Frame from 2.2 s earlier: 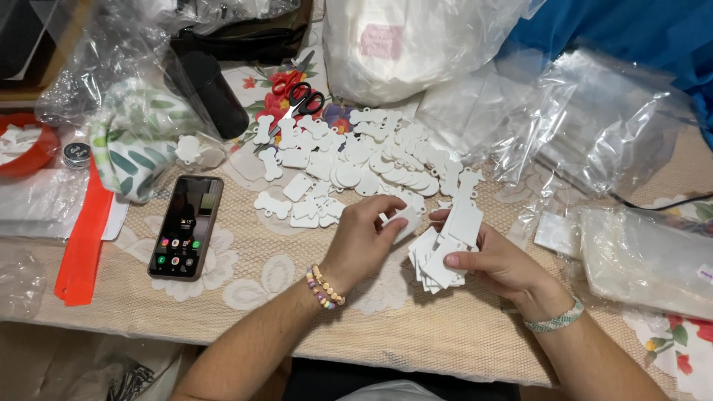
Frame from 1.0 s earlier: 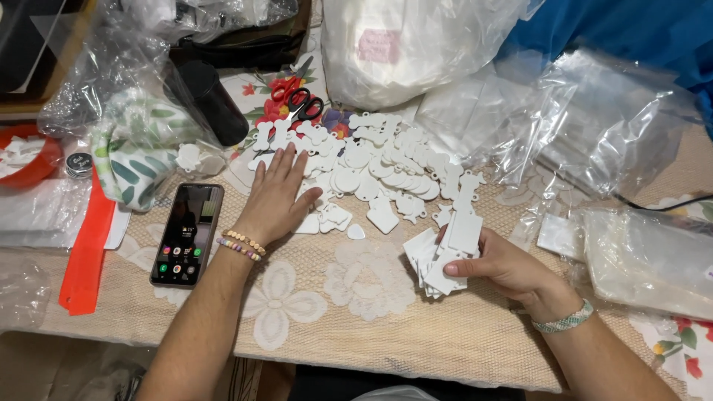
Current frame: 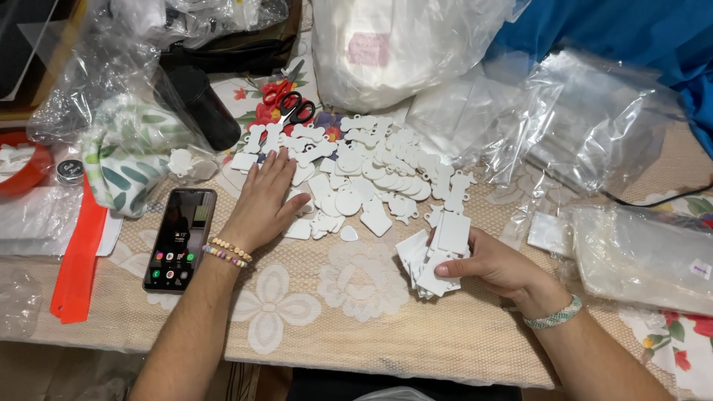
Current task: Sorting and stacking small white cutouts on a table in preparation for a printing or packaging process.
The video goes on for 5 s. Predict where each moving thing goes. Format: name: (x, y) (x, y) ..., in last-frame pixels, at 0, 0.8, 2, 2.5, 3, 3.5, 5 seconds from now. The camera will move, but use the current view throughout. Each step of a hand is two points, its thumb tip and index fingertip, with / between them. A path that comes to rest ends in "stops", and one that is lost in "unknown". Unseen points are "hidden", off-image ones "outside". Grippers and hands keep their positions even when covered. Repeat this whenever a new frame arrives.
stack of white rectangular tags: (435, 255) (436, 255) (436, 256) (436, 256) (433, 256) (440, 256) (453, 252)
small clear plastic bag: hidden hidden hidden hidden hidden (524, 125) (345, 274)
left hand: (314, 194)/(294, 165) (330, 174)/(327, 158) (373, 208)/(371, 194) (503, 187)/(525, 157) (496, 164)/(503, 114) (544, 150)/(535, 114) (327, 188)/(310, 170)
right hand: (432, 277)/(423, 247) (433, 276)/(423, 246) (433, 276)/(423, 246) (432, 279)/(423, 249) (437, 275)/(426, 247) (437, 276)/(423, 247) (450, 269)/(437, 240)

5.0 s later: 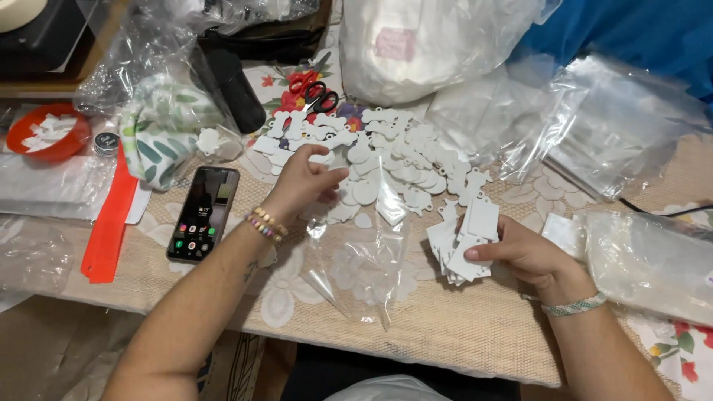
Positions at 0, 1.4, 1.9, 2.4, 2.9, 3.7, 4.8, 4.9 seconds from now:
stack of white rectangular tags: (463, 243) (465, 244) (467, 241) (468, 241) (469, 247) (466, 249) (485, 269) (485, 269)
small clear plastic bag: (356, 258) (375, 229) (386, 238) (379, 231) (356, 226) (387, 235) (391, 200) (390, 203)
left hand: (346, 173)/(330, 156) (375, 274)/(393, 260) (385, 296)/(400, 280) (376, 267)/(381, 275) (319, 174)/(321, 159) (380, 286)/(393, 265) (383, 229)/(377, 237) (389, 231)/(390, 234)
right hand: (460, 259)/(448, 230) (462, 264)/(449, 232) (469, 260)/(456, 228) (469, 261)/(455, 227) (467, 266)/(453, 234) (465, 270)/(456, 244) (485, 233)/(491, 195) (482, 231)/(486, 195)

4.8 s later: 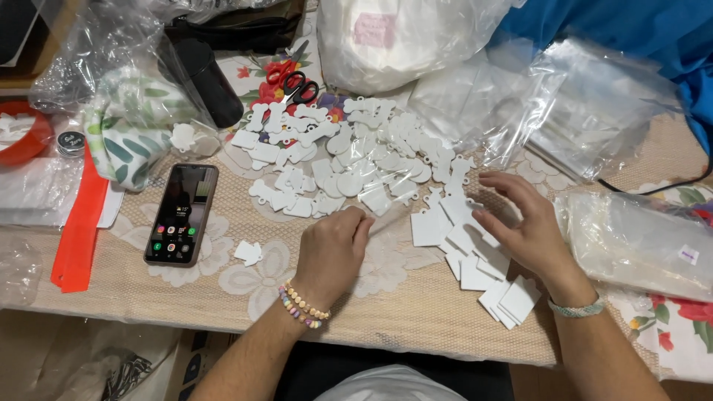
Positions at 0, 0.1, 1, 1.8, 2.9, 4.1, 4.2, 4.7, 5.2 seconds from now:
small clear plastic bag: (377, 192) (375, 195) (380, 210) (409, 177) (402, 214) (416, 202) (414, 202) (408, 183) (408, 182)
left hand: (369, 222)/(364, 230) (375, 223)/(376, 226) (390, 233)/(373, 229) (392, 192)/(383, 170) (415, 230)/(434, 182) (444, 228)/(454, 151) (446, 229)/(459, 157) (434, 204)/(441, 127) (436, 205)/(442, 131)
right hand: (471, 220)/(476, 182) (468, 218)/(471, 181) (395, 226)/(410, 225) (427, 243)/(429, 212) (457, 168)/(427, 175) (552, 178)/(500, 172) (498, 164)/(458, 161) (461, 214)/(490, 195) (475, 210)/(472, 198)

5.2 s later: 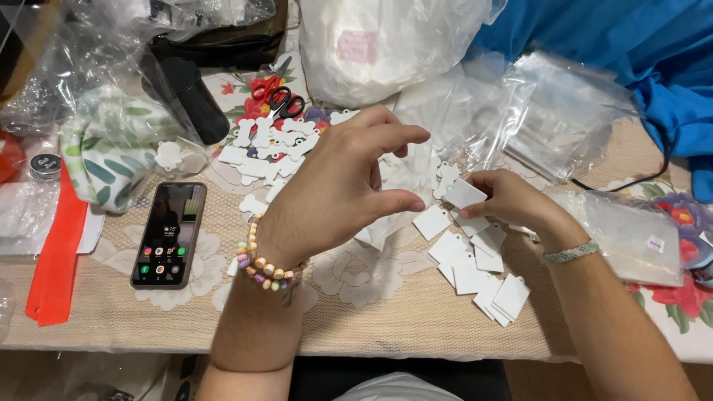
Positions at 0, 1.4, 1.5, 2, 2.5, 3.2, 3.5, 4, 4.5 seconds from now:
small clear plastic bag: (401, 189) (404, 200) (405, 196) (418, 209) (417, 228) (419, 231) (419, 228) (418, 233) (393, 212)
left hand: (429, 210)/(430, 140) (438, 221)/(454, 127) (437, 216)/(446, 119) (436, 208)/(441, 119) (431, 213)/(445, 163) (432, 215)/(453, 178) (433, 215)/(451, 171) (425, 210)/(477, 183) (389, 166)/(433, 130)
right hand: (460, 214)/(457, 203) (455, 174)/(437, 145) (462, 147)/(460, 129) (490, 250)/(494, 220) (490, 240)/(492, 216) (491, 271)/(494, 243) (490, 256)/(486, 237) (487, 213)/(458, 203) (502, 156)/(521, 165)

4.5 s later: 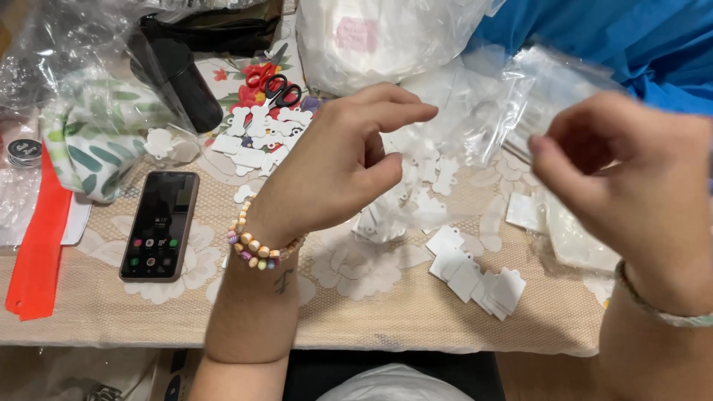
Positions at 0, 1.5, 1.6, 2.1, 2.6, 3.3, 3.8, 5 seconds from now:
small clear plastic bag: (401, 203) (407, 210) (413, 209) (417, 211) (432, 217) (414, 223) (413, 215) (412, 203)
left hand: (397, 156)/(443, 119) (401, 173)/(452, 133) (401, 174)/(456, 134) (406, 175)/(459, 137) (432, 188)/(485, 148) (433, 181)/(478, 141) (421, 168)/(467, 122) (400, 153)/(446, 107)
right hand: (510, 148)/(528, 158) (517, 308)/(478, 280) (522, 304)/(484, 281) (514, 303)/(494, 287) (556, 239)/(542, 211) (522, 213)/(445, 184) (479, 198)/(461, 166) (468, 287)/(441, 263)

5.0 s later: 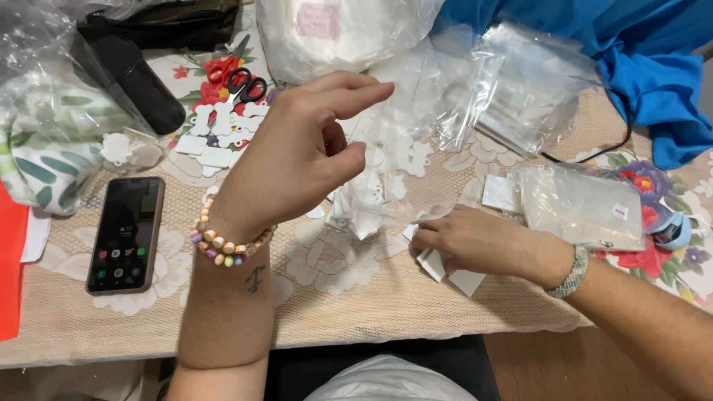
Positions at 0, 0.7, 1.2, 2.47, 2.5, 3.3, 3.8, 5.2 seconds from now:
stack of white rectangular tags: (443, 260) (442, 176) (414, 167) (350, 224) (349, 224) (357, 222) (343, 226) (331, 213)
small clear plastic bag: (372, 195) (384, 210) (376, 213) (372, 210) (371, 211) (376, 207) (366, 212) (350, 205)
left hand: (355, 144)/(398, 92) (389, 173)/(436, 121) (377, 167)/(429, 118) (372, 163)/(420, 110) (370, 162)/(419, 109) (373, 158)/(420, 105) (364, 162)/(416, 107) (354, 141)/(400, 92)
right hand: (447, 273)/(419, 252) (463, 184)/(449, 162) (460, 176)/(422, 159) (435, 170)/(428, 158) (444, 174)/(446, 165) (440, 248)/(423, 246) (438, 250)/(436, 256) (374, 228)/(360, 133)

